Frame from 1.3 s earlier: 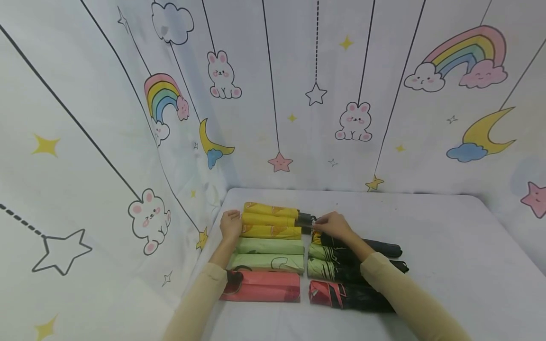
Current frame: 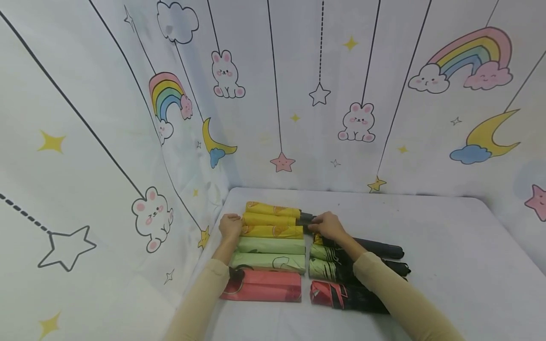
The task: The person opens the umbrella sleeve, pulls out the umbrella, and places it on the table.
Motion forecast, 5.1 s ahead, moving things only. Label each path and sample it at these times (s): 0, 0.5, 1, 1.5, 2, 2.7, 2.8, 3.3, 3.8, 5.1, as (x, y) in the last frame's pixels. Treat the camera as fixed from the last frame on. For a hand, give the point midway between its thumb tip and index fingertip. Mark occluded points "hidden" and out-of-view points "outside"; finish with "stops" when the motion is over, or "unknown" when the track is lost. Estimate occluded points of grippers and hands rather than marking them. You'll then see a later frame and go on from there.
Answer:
navy and yellow folded umbrella: (303, 223) (301, 219) (299, 218) (299, 217) (301, 218) (304, 216) (304, 217) (306, 216) (308, 216) (313, 216)
right hand: (312, 226) (310, 218) (307, 216) (309, 214) (313, 214) (321, 212) (323, 212) (327, 212) (331, 212) (342, 211)

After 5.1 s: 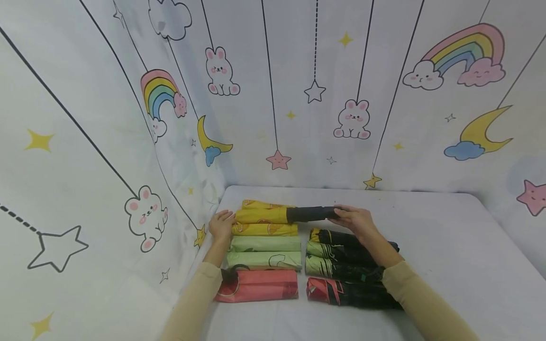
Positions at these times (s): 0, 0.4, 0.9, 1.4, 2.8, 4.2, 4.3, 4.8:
navy and yellow folded umbrella: (309, 214) (312, 214) (315, 214) (319, 214) (325, 216) (340, 219) (342, 220) (348, 222)
right hand: (337, 209) (341, 209) (347, 209) (351, 209) (361, 210) (382, 216) (382, 216) (388, 220)

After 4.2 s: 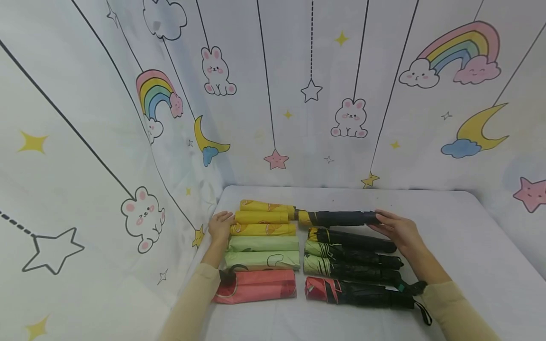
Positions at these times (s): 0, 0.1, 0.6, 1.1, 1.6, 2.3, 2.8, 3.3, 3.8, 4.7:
navy and yellow folded umbrella: (338, 218) (340, 219) (346, 220) (354, 223) (352, 223) (347, 226) (346, 227) (339, 218) stops
left hand: (231, 215) (231, 215) (231, 215) (231, 216) (231, 216) (232, 216) (232, 216) (230, 214) (234, 211) (237, 204)
right hand: (379, 214) (380, 215) (385, 218) (390, 222) (390, 223) (390, 229) (389, 229) (379, 220) (354, 212) (318, 207)

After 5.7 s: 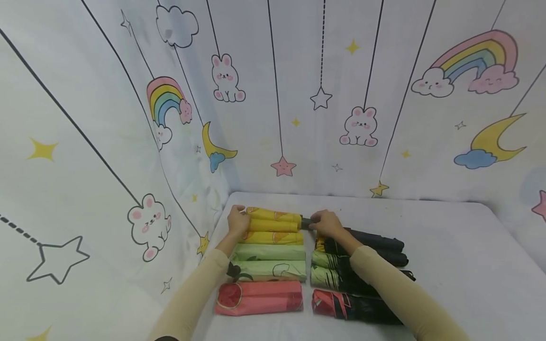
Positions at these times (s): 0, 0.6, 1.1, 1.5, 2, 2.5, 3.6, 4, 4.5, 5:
right hand: (313, 222) (311, 225) (310, 227) (307, 215) (306, 213) (308, 211) (310, 212) (311, 212) (314, 212) (317, 211)

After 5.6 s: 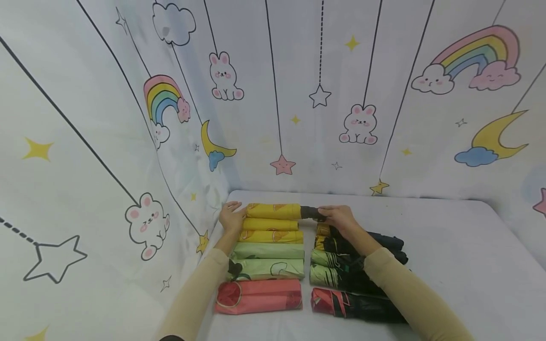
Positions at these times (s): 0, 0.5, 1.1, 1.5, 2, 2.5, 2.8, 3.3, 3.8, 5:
navy and yellow folded umbrella: (311, 212) (314, 212) (316, 210) (317, 210) (319, 210) (321, 210) (323, 209) (326, 209) (328, 209) (343, 214)
right hand: (321, 209) (326, 208) (333, 206) (335, 206) (339, 206) (344, 205) (347, 205) (353, 205) (358, 205) (381, 210)

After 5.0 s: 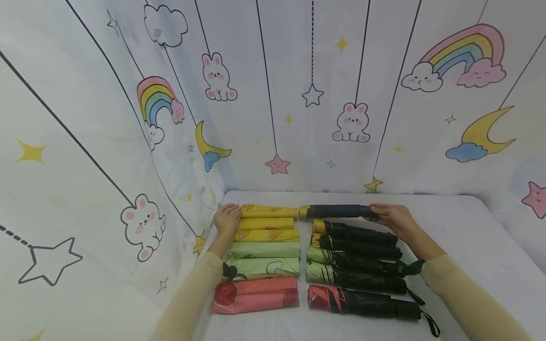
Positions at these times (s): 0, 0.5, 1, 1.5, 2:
navy and yellow folded umbrella: (338, 211) (345, 216) (348, 219) stops
right hand: (375, 206) (383, 212) (385, 218) stops

